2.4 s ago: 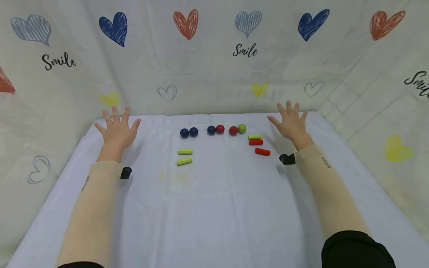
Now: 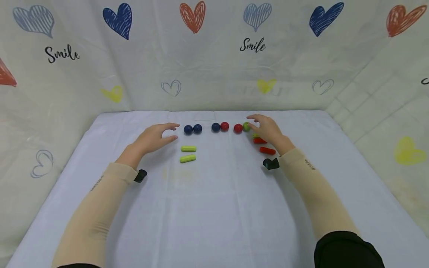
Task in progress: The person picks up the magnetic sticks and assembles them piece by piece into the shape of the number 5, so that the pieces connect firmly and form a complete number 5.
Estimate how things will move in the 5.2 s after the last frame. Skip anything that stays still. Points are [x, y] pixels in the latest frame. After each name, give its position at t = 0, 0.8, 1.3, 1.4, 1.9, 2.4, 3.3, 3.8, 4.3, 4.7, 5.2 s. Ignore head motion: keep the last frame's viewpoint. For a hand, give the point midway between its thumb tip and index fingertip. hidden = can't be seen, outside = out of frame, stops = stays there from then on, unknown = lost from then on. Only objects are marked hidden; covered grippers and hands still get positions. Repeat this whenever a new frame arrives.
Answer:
lime green magnetic ball: [247, 127] [246, 126] [246, 127] [246, 127] [248, 125] [248, 126] [238, 137] [236, 143] [232, 144] stops
lime green magnetic stick: [188, 149] [188, 149] [189, 149] [189, 149] [189, 148] [191, 147] [205, 142] [213, 144] [218, 145] [222, 145] [222, 145]
left hand: [183, 132] [194, 146] [193, 150] [193, 150] [193, 149] [195, 148] [209, 144] [216, 146] [221, 146] [225, 145] [225, 145]
right hand: [254, 122] [252, 127] [251, 127] [251, 127] [253, 125] [253, 126] [243, 138] [241, 143] [237, 144] stops

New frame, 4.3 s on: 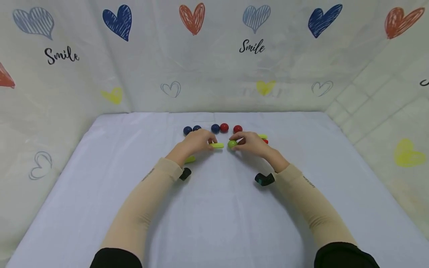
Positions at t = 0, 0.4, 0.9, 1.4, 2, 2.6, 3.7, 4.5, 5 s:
dark blue magnetic ball: [188, 130] [188, 130] [188, 130] [188, 130] [188, 130] [188, 130] [187, 130] [195, 136] [201, 143]
left hand: [221, 147] [225, 146] [225, 146] [217, 140] [197, 126] [192, 126] [192, 129] [201, 136] [208, 142]

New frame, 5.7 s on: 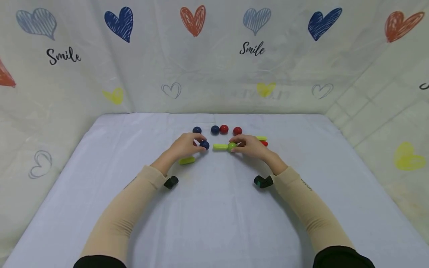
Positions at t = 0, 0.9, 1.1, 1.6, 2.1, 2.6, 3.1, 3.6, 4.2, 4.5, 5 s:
lime green magnetic stick: [187, 161] [187, 161] [187, 161] [187, 161] [187, 161] [189, 162] [194, 160] [202, 157] [206, 155] stops
left hand: [211, 146] [215, 147] [213, 147] [204, 148] [195, 158] [195, 161] [199, 160] [208, 156] [208, 151] [209, 152] [210, 156]

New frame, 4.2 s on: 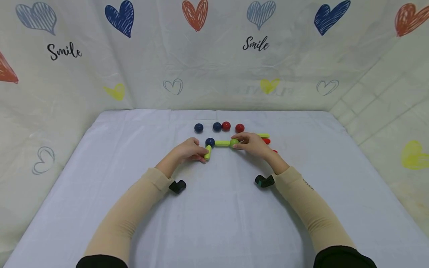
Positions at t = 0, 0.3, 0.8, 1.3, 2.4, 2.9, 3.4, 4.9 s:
dark blue magnetic ball: [198, 128] [198, 128] [198, 128] [198, 128] [198, 128] [198, 128] [199, 129] [198, 138]
left hand: [210, 149] [211, 150] [212, 154] [214, 155] [198, 133] [201, 123] [204, 126] [206, 137]

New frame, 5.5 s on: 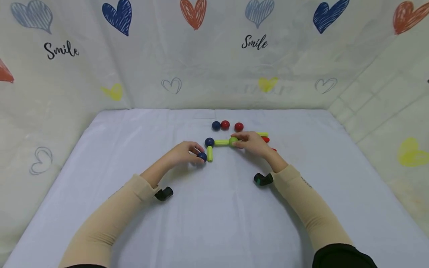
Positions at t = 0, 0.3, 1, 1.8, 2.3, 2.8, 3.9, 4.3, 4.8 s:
lime green magnetic ball: [233, 141] [233, 142] hidden hidden hidden hidden [226, 140] [225, 140] [222, 138]
lime green magnetic stick: [222, 142] [222, 142] [222, 142] [222, 142] [222, 142] [222, 142] [214, 142] stops
dark blue magnetic ball: [209, 142] [209, 142] [209, 142] [209, 141] [209, 141] [208, 141] [202, 142] [201, 141] [199, 140]
lime green magnetic stick: [210, 154] [210, 154] [210, 154] [210, 154] [210, 154] [208, 152] [203, 152] [201, 151] [199, 151]
dark blue magnetic ball: [202, 157] [204, 161] [205, 164] [207, 164] [208, 163] [209, 163] [203, 163] stops
red magnetic stick: [275, 150] [275, 150] [275, 150] [275, 150] [275, 150] [275, 150] [275, 150] [267, 151] [263, 149]
right hand: [238, 140] [238, 140] [219, 141] [213, 141] [213, 142] [213, 142] [264, 145] [273, 151] [270, 149]

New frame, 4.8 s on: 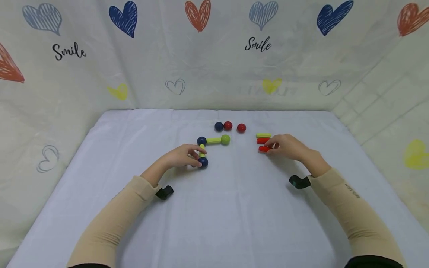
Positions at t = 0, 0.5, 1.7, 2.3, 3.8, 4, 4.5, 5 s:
red magnetic stick: [265, 150] [244, 150] [215, 162] [213, 164] [213, 164] [211, 164] [211, 160] [211, 160]
red magnetic ball: [241, 128] [241, 128] [241, 128] [241, 128] [240, 128] [240, 129] [231, 151] [226, 160]
right hand: [273, 151] [251, 152] [220, 164] [226, 155] [244, 127] [244, 129] [237, 150] [232, 161]

